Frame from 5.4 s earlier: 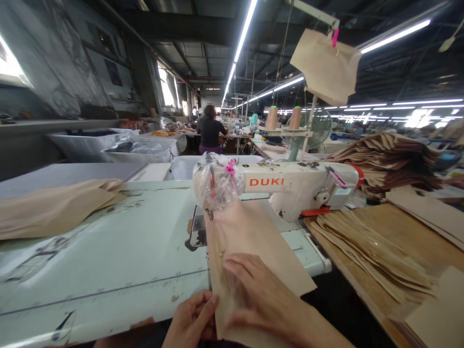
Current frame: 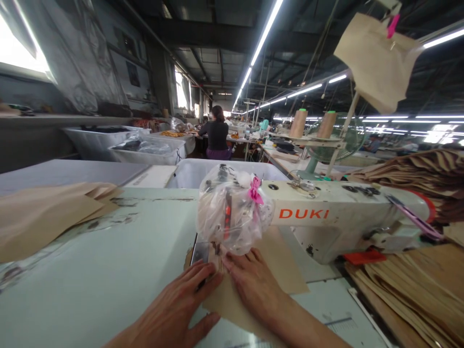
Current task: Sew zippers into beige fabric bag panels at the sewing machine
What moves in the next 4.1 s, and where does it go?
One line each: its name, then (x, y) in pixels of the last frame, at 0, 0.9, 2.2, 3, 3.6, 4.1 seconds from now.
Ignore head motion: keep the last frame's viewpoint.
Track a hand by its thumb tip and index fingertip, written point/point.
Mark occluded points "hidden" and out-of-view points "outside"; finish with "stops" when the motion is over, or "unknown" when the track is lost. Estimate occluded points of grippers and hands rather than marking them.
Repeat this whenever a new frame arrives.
beige fabric panel with zipper: (257, 266) (253, 259) (274, 305) (274, 294) (272, 299) outside
left hand: (210, 313)/(224, 275) (216, 295)/(224, 258) (212, 306)/(218, 264) (210, 297)/(217, 261) (208, 300)/(210, 261) (177, 299)/(186, 296)
right hand: (228, 273)/(217, 259) (231, 263)/(217, 253) (225, 276)/(221, 253) (224, 269)/(219, 247) (225, 273)/(223, 251) unknown

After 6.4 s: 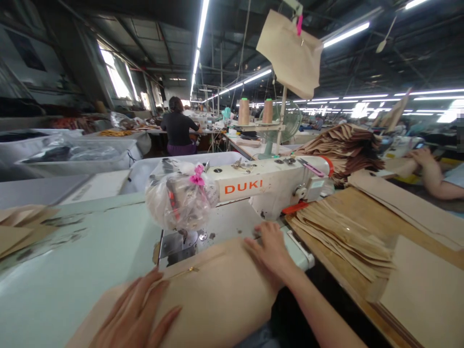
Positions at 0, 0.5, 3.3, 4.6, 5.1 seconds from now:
beige fabric panel with zipper: (199, 295) (180, 345) (233, 264) (238, 255) (242, 263)
right hand: (253, 231)/(259, 226) (247, 271)/(237, 283) (195, 250)/(210, 231) (185, 267)/(193, 268) (190, 273)/(180, 268)

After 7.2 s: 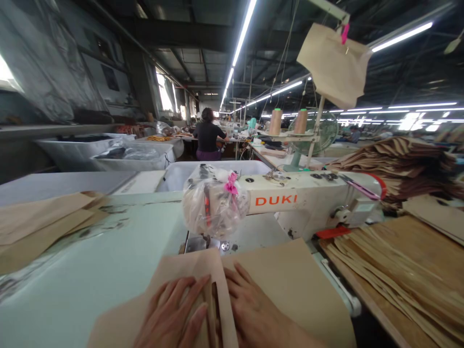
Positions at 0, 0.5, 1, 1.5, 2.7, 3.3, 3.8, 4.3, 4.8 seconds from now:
beige fabric panel with zipper: (283, 295) (277, 278) (277, 282) (277, 289) (266, 272) (268, 267) (275, 287) (271, 288) (273, 282)
beige fabric panel with zipper slot: (174, 309) (172, 291) (171, 291) (164, 316) (165, 290) (166, 287) (156, 339) (145, 330) outside
left hand: (201, 307)/(212, 275) (205, 282)/(213, 256) (202, 266)/(206, 257) (205, 280)/(210, 255) (208, 287)/(212, 253) (207, 282)/(212, 248) outside outside/(179, 317) outside/(198, 319)
right hand: (218, 325)/(203, 290) (220, 305)/(206, 274) (215, 301)/(204, 267) (218, 302)/(207, 276) (219, 264)/(210, 248) (217, 260)/(208, 244) outside (225, 295)/(213, 299) outside

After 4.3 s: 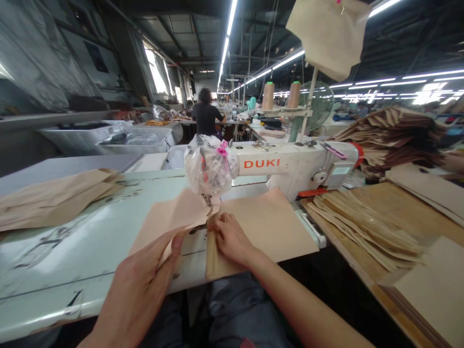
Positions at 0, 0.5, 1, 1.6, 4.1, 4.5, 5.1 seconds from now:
beige fabric panel with zipper: (257, 230) (258, 224) (259, 226) (263, 225) (259, 214) (259, 209) (256, 200)
beige fabric panel with zipper slot: (167, 232) (165, 243) (162, 245) (176, 254) (176, 227) (177, 225) (178, 211)
left hand: (183, 245)/(188, 233) (193, 255)/(201, 235) (192, 263)/(207, 246) (187, 298)/(215, 278) (204, 251)/(218, 233) unknown
right hand: (222, 233)/(213, 235) (223, 271)/(217, 265) (219, 272)/(210, 269) (227, 272)/(231, 281) (214, 203)/(209, 196) (221, 211)/(217, 205) (223, 211)/(213, 208)

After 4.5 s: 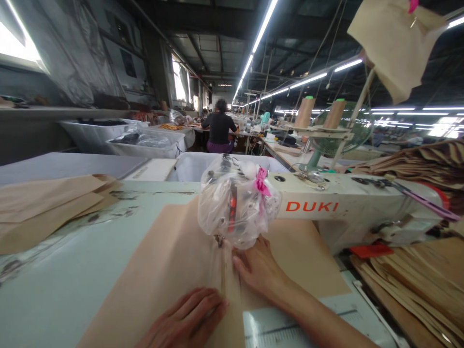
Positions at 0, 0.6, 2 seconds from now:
beige fabric panel with zipper: (290, 263) (288, 249) (282, 236)
beige fabric panel with zipper slot: (173, 278) (178, 259) (179, 240)
right hand: (237, 260)/(231, 247) (241, 261)/(228, 255) (238, 239)/(230, 235)

